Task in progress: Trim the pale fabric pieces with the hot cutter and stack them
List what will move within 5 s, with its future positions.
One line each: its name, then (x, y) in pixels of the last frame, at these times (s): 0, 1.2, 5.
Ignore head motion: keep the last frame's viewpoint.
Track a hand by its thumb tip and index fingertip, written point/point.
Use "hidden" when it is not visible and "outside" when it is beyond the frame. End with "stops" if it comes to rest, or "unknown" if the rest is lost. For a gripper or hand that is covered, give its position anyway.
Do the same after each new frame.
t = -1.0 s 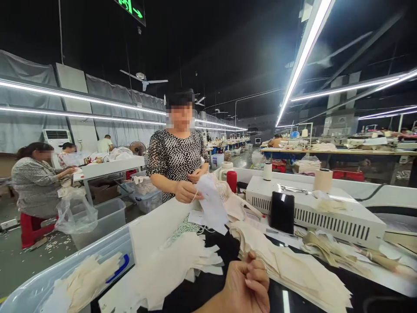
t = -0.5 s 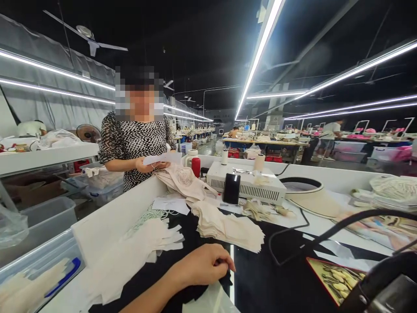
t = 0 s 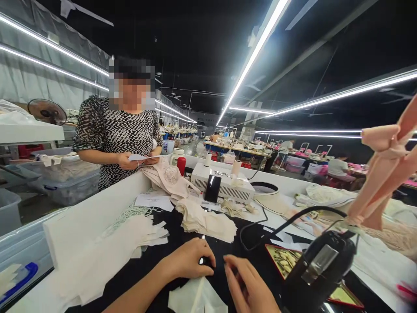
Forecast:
left hand: (212, 277)/(216, 271) (219, 268)/(222, 266) (204, 282)/(210, 274)
right hand: (222, 258)/(217, 251) (208, 203)/(213, 204) unknown

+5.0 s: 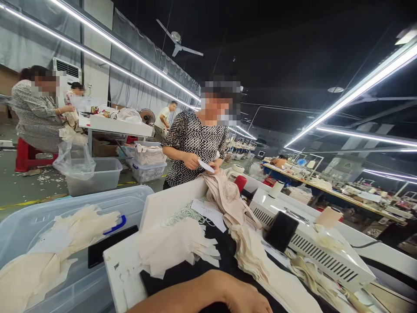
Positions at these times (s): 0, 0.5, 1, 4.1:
left hand: outside outside outside/(274, 306) (209, 290)/(195, 278)

